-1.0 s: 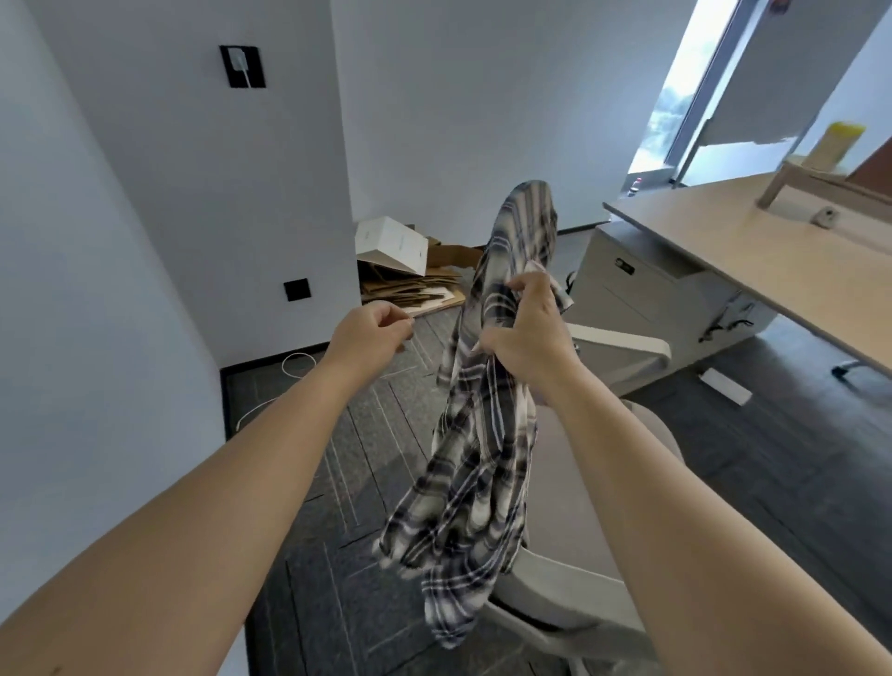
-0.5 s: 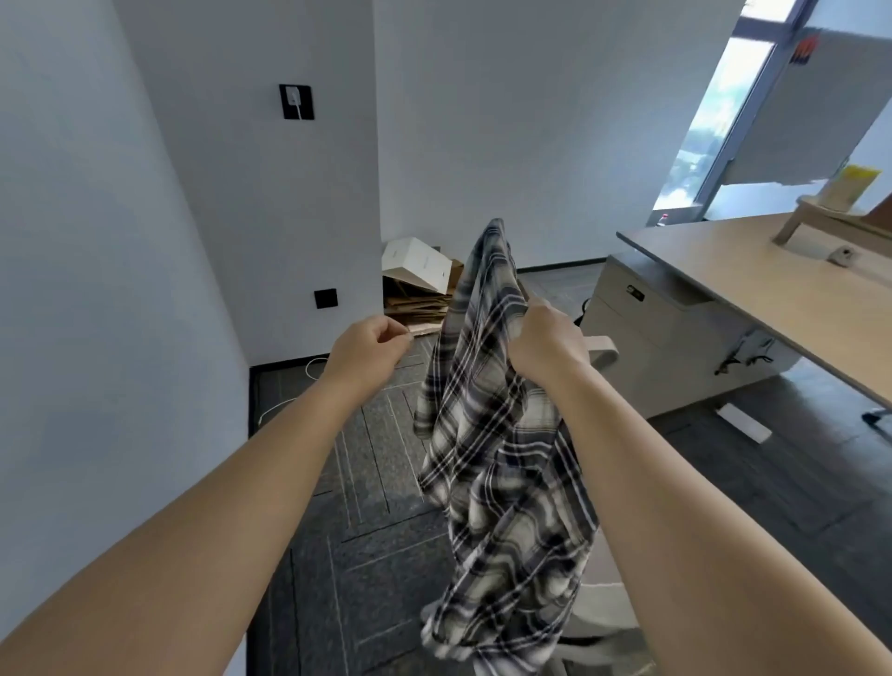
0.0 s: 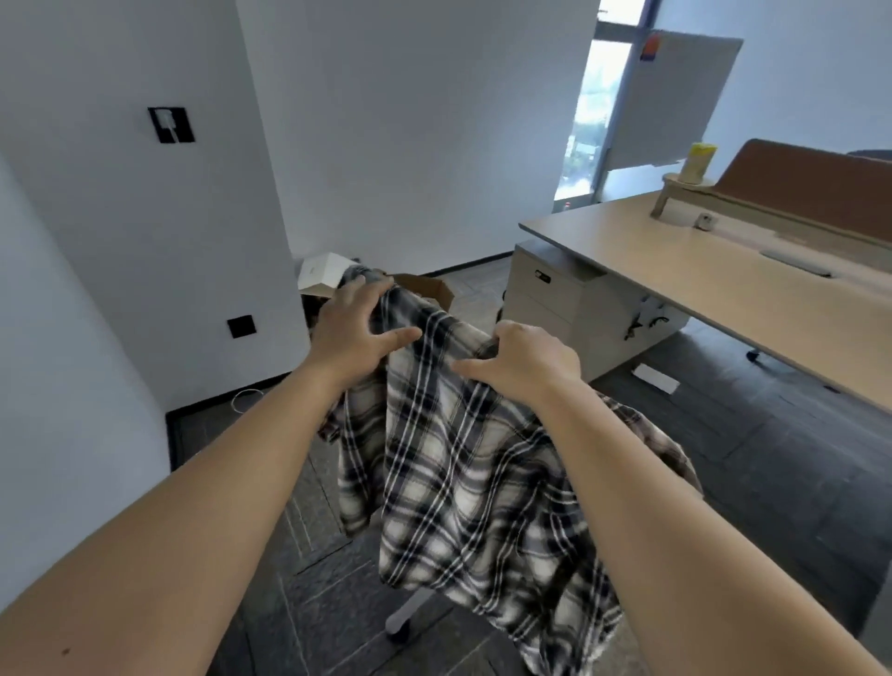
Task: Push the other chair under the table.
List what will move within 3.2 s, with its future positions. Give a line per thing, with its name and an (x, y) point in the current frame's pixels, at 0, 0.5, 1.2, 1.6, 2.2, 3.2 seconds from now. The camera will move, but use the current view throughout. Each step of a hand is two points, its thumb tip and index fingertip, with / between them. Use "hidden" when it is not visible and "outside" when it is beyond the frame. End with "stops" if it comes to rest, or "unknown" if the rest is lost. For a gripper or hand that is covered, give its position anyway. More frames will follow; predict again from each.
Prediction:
office chair draped with a plaid shirt: (471, 453) (492, 447) (593, 422) (660, 372) (700, 302) (735, 283)
left hand: (419, 322)/(387, 272) (483, 344)/(454, 312) (611, 333)/(579, 306) (667, 300)/(640, 275) (716, 256)/(691, 238) (760, 236)/(734, 229)
right hand: (446, 357)/(489, 354) (510, 362)/(582, 380) (641, 355)/(713, 373) (698, 314)/(766, 327) (733, 266)/(789, 276) (779, 240)/(823, 259)

